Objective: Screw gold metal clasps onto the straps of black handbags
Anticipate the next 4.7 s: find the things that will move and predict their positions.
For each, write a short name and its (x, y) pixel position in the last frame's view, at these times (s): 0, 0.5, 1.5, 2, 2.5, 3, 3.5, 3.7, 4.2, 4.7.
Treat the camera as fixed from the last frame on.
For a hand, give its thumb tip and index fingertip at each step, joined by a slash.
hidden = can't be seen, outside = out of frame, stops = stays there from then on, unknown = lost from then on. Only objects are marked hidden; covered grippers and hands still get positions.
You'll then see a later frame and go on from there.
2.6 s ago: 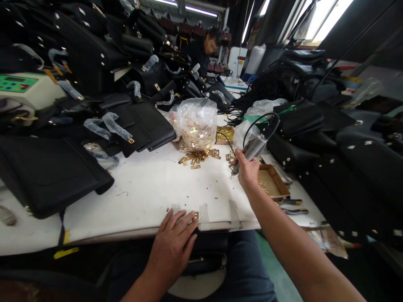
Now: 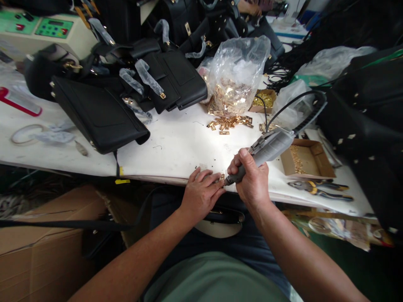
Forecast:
grey electric screwdriver: (262, 153) (261, 152) (256, 145) (248, 154) (242, 148) (243, 148) (243, 146) (243, 146) (241, 148) (253, 142)
right hand: (242, 150)/(242, 160) (241, 150)/(241, 160) (232, 146)/(233, 154) (220, 158)/(224, 166) (215, 156)/(222, 163) (217, 157)/(222, 164) (221, 155)/(224, 163) (221, 155)/(224, 164) (220, 154)/(224, 164) (233, 144)/(231, 154)

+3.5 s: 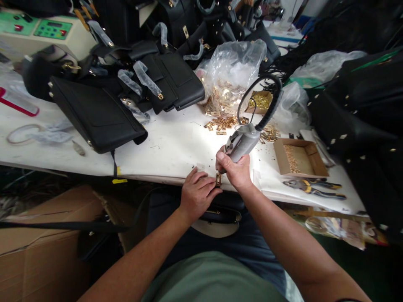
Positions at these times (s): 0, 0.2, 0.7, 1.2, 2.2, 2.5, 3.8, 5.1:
grey electric screwdriver: (238, 145) (238, 146) (236, 147) (247, 141) (295, 120) (292, 120) (253, 158) (321, 167)
right hand: (216, 154)/(220, 163) (216, 154)/(220, 163) (216, 153)/(220, 163) (228, 143)/(227, 154) (279, 115)/(274, 128) (276, 116)/(272, 129) (243, 152)/(240, 161) (315, 154)/(288, 161)

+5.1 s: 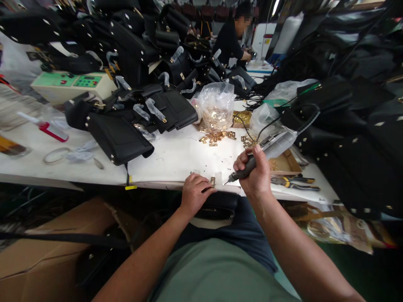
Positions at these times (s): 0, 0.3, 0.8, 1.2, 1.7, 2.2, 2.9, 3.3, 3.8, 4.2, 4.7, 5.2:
grey electric screwdriver: (264, 154) (272, 156) (285, 158) (275, 158) (277, 160) (282, 150) (244, 148) (233, 151) stops
black handbag with strap: (217, 207) (217, 208) (219, 205) (219, 205) (220, 206) (215, 206) (216, 201) stops
right hand: (257, 146)/(249, 154) (264, 148)/(255, 157) (274, 151)/(264, 159) (266, 150)/(257, 158) (265, 153)/(257, 161) (271, 143)/(261, 151) (237, 142)/(233, 150) (225, 146)/(224, 154) (222, 146)/(222, 154) (220, 146)/(220, 155) (219, 148)/(219, 157) (220, 150)/(221, 160)

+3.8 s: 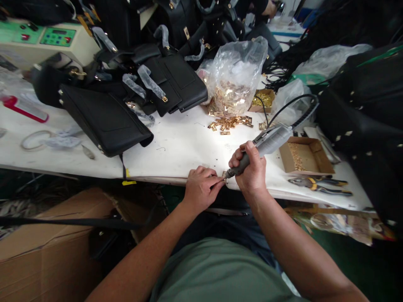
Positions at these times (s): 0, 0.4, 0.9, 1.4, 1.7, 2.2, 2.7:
grey electric screwdriver: (261, 148) (260, 148) (260, 149) (261, 150) (260, 150) (253, 154) (243, 158)
right hand: (248, 142)/(244, 152) (245, 143)/(241, 153) (243, 146)/(240, 156) (243, 148)/(241, 159) (239, 150)/(239, 161) (226, 159)/(229, 163) (218, 168)/(223, 173)

